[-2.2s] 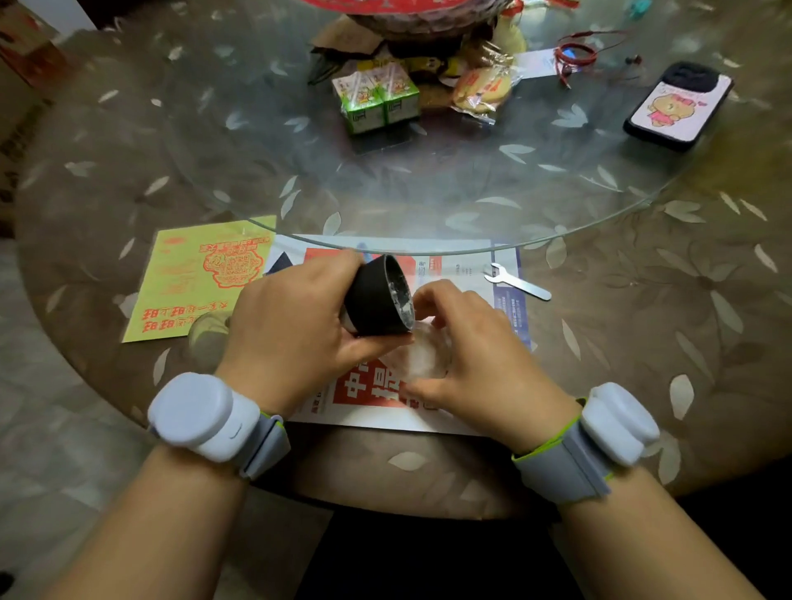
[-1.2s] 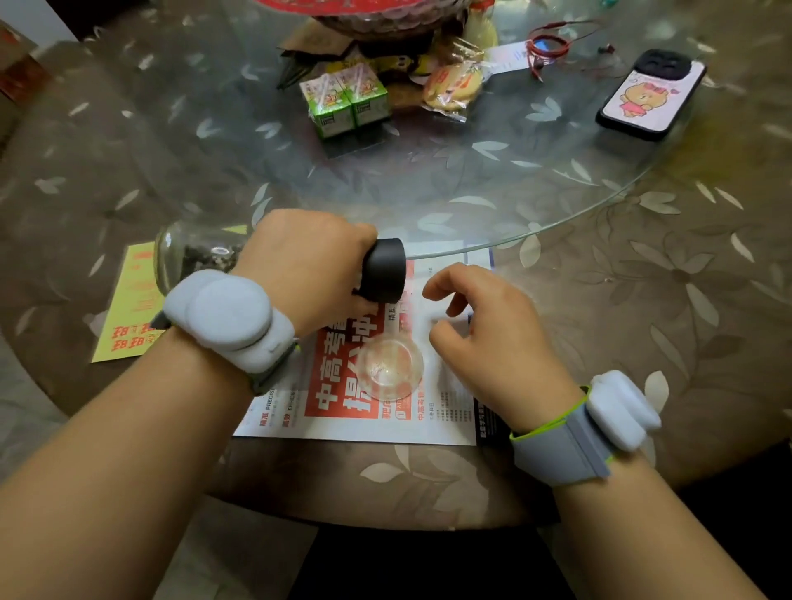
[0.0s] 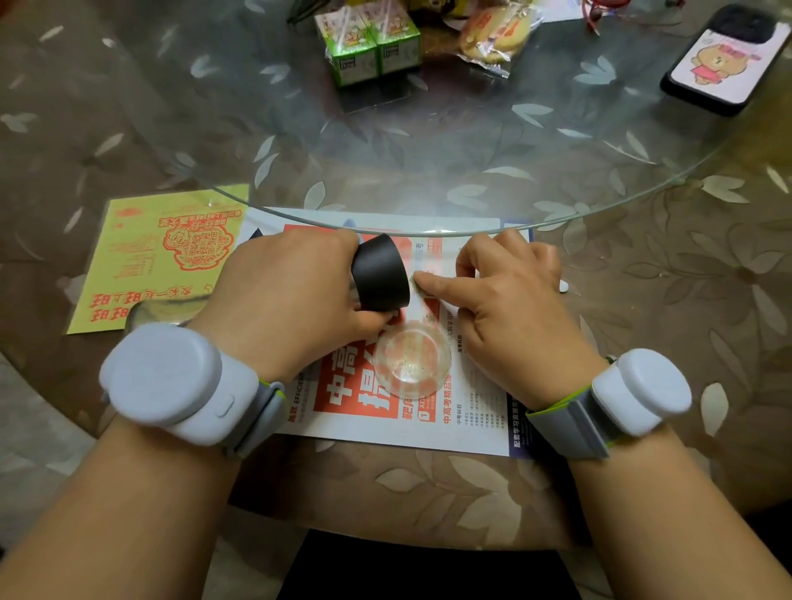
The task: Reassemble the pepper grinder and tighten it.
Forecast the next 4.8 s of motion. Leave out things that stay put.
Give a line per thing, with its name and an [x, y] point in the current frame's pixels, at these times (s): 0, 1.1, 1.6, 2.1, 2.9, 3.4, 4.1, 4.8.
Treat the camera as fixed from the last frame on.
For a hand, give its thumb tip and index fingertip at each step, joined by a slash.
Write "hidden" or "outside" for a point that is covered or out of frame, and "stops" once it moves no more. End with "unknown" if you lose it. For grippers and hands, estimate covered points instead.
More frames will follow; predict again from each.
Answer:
glass pepper grinder with black head: [280, 297] [276, 295] [271, 309] [285, 288] [273, 307] [261, 217] [271, 239] [309, 272]
small silver wrench: [562, 286] hidden [524, 271] [520, 280] [501, 204] [488, 254] [507, 242] [402, 191]
left hand: [395, 305]/[359, 268] [394, 306]/[353, 262] [402, 325]/[357, 271] [412, 333]/[368, 232] [396, 351]/[346, 267] [338, 239]/[353, 219] [404, 276]/[363, 212] [411, 294]/[360, 201]
right hand: [453, 282]/[415, 277] [477, 274]/[460, 252] [570, 273]/[539, 258] [538, 274]/[528, 278] [515, 174]/[528, 118] [502, 228]/[509, 199] [519, 222]/[538, 210] [438, 165]/[457, 127]

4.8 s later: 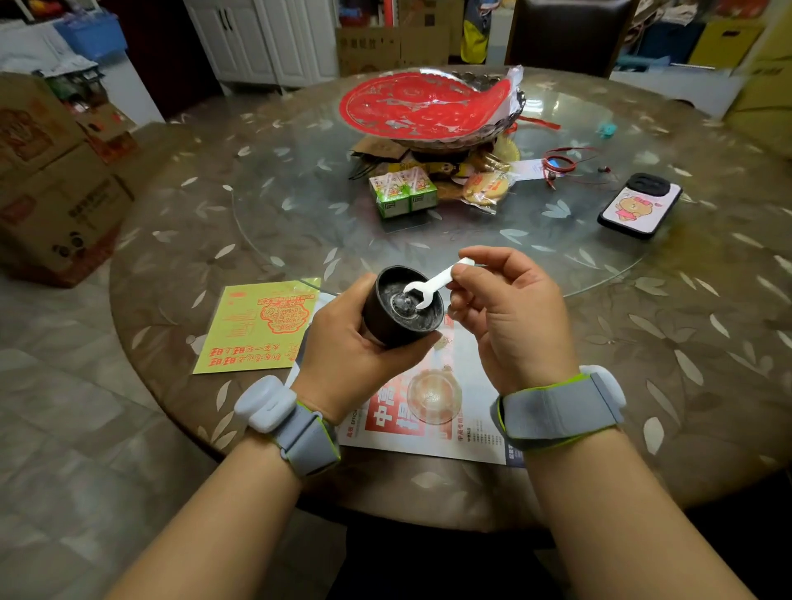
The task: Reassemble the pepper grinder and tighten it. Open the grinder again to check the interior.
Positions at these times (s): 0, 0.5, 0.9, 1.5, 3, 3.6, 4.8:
glass pepper grinder with black head: [387, 319] [386, 322] [380, 320] [380, 319] [376, 317] [378, 317] [373, 312]
small silver wrench: [438, 281] [429, 279] [417, 286] [420, 293] [404, 317] [401, 325] [501, 331]
left hand: [439, 330]/[413, 286] [440, 333]/[417, 283] [432, 332]/[410, 279] [432, 330]/[413, 280] [426, 318]/[404, 281] [406, 318]/[383, 279] [420, 311]/[396, 278]
right hand: [451, 270]/[460, 254] [442, 266]/[446, 249] [435, 273]/[440, 259] [439, 277]/[455, 276] [411, 313]/[443, 345] [385, 315]/[425, 347] [501, 324]/[524, 338]

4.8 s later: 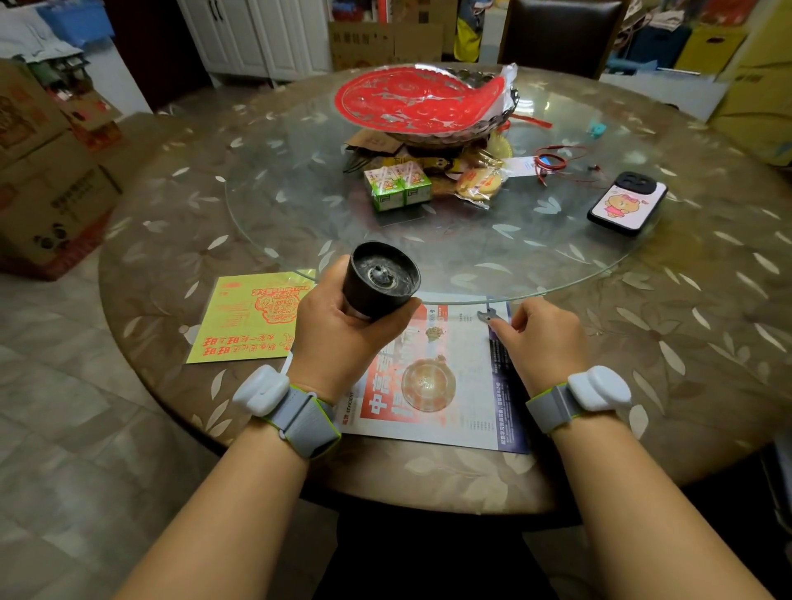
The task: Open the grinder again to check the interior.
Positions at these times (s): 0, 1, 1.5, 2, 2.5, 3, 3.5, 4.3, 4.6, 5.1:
glass pepper grinder with black head: [371, 298] [369, 295] [370, 297] [366, 300] [368, 301] [369, 301] [370, 301] [371, 300] [356, 299] [334, 296]
clear round plastic lid: [428, 385] [428, 385] [428, 385] [428, 385] [445, 373] [477, 359] [432, 260] [383, 266] [350, 262] [293, 217]
small silver wrench: [495, 319] [526, 278] stops
left hand: [418, 298]/[395, 265] [416, 297]/[394, 260] [417, 298]/[395, 262] [415, 300]/[393, 265] [416, 299]/[393, 266] [417, 300]/[392, 271] [419, 303]/[396, 266] [414, 307]/[400, 261] [400, 305]/[374, 257] [363, 240]/[345, 236]
right hand: [494, 315]/[516, 329] [527, 277]/[546, 295] [425, 388]/[448, 348] [414, 385]/[443, 358] [423, 372]/[462, 342] [463, 369]/[485, 334] [412, 288]/[444, 231] [369, 293]/[397, 229] [345, 290]/[374, 227] [404, 271]/[408, 282]

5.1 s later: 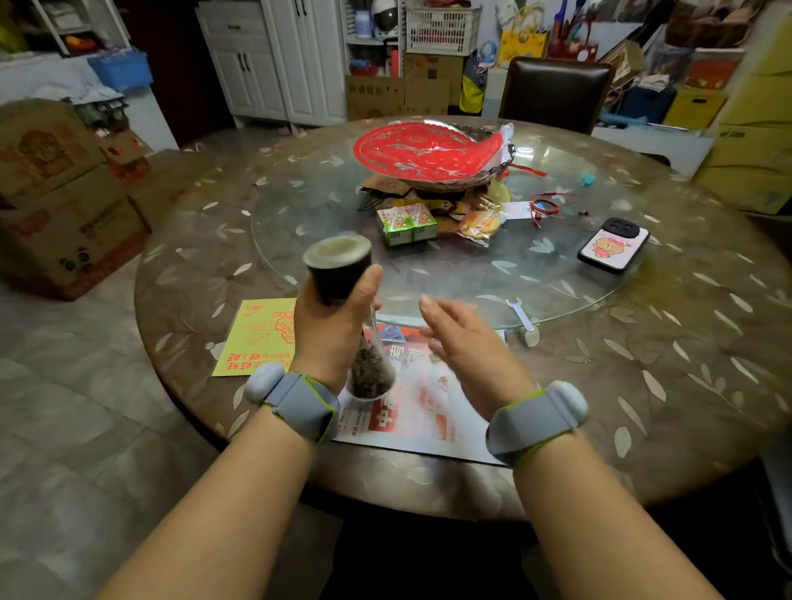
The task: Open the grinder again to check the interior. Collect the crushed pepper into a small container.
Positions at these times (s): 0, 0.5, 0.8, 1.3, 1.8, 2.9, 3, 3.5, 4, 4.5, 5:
glass pepper grinder with black head: [353, 317] [379, 310] [424, 295] [417, 301] [417, 289] [423, 298] [421, 299] [398, 318] [416, 299] [435, 316] [417, 302]
clear round plastic lid: [337, 251] [318, 248] [342, 328] [372, 360] [400, 390] hidden hidden [376, 427] [399, 393] [396, 398] [392, 404]
left hand: [380, 270]/[363, 266] [359, 246]/[366, 256] [331, 299]/[293, 292] [438, 370]/[379, 280] [426, 376]/[418, 324] [385, 308]/[371, 278] [394, 321]/[369, 286] [405, 406]/[449, 384] [425, 373]/[414, 319] [393, 328]/[352, 287] [420, 379]/[386, 289]
right hand: [413, 297]/[415, 308] [437, 324]/[406, 337] [456, 250]/[471, 244] [391, 237]/[447, 201] [374, 307]/[389, 287] [389, 289]/[412, 292] [383, 297]/[408, 294] [366, 335]/[360, 312] [378, 307]/[395, 291] [395, 299]/[428, 304] [375, 313]/[395, 296]

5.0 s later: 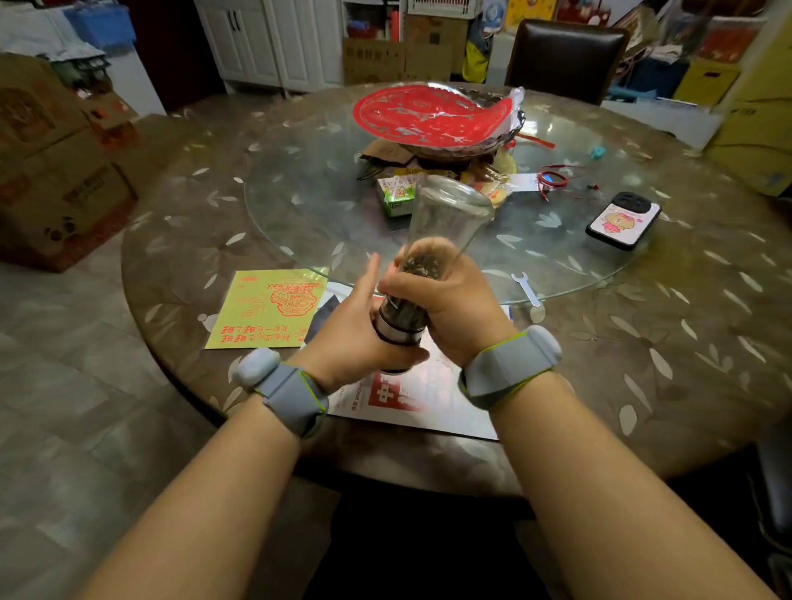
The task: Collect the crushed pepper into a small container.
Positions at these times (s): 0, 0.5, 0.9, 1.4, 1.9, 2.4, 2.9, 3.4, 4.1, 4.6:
glass pepper grinder with black head: [423, 272] [412, 278] [422, 276] [453, 275] [431, 267] [416, 302] [374, 324] [337, 346] [314, 356] [299, 350]
clear round plastic lid: [396, 378] [393, 384] hidden hidden hidden [399, 348] [420, 360] [408, 334] [379, 347] [379, 343]
left hand: [424, 353]/[389, 260] [415, 372]/[429, 346] [428, 353]/[404, 276] unknown
right hand: [379, 283]/[401, 265] [378, 298]/[380, 272] [376, 278]/[399, 268] [412, 244]/[445, 262] [397, 250]/[404, 267] [406, 258]/[401, 276] [392, 274]/[379, 291] [385, 326]/[405, 310] [366, 348]/[368, 328] [385, 341]/[368, 321]

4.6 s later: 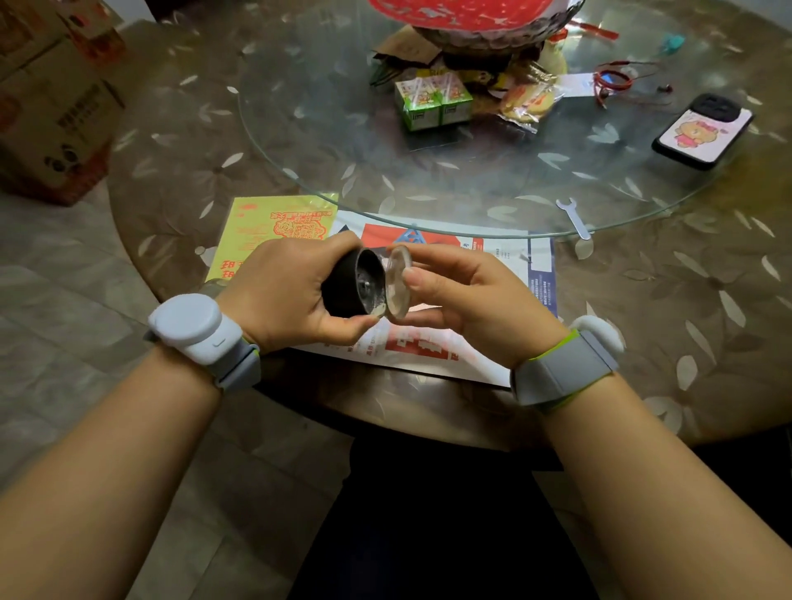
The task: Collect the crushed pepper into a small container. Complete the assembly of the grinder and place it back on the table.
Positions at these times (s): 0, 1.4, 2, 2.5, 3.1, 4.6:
glass pepper grinder with black head: [303, 288] [281, 262] [251, 279] [252, 279] [258, 275] [294, 261]
clear round plastic lid: [398, 281] [409, 302] [388, 309] [393, 303] [411, 307] [422, 260]
left hand: [379, 314]/[361, 262] [361, 319]/[365, 273] [335, 323]/[327, 280] [337, 323]/[329, 281] [337, 317]/[334, 282] [385, 293]/[355, 228]
right hand: [405, 279]/[384, 254] [405, 318]/[402, 264] [387, 335]/[362, 279] [386, 333]/[374, 276] [408, 334]/[400, 276] [409, 294]/[425, 232]

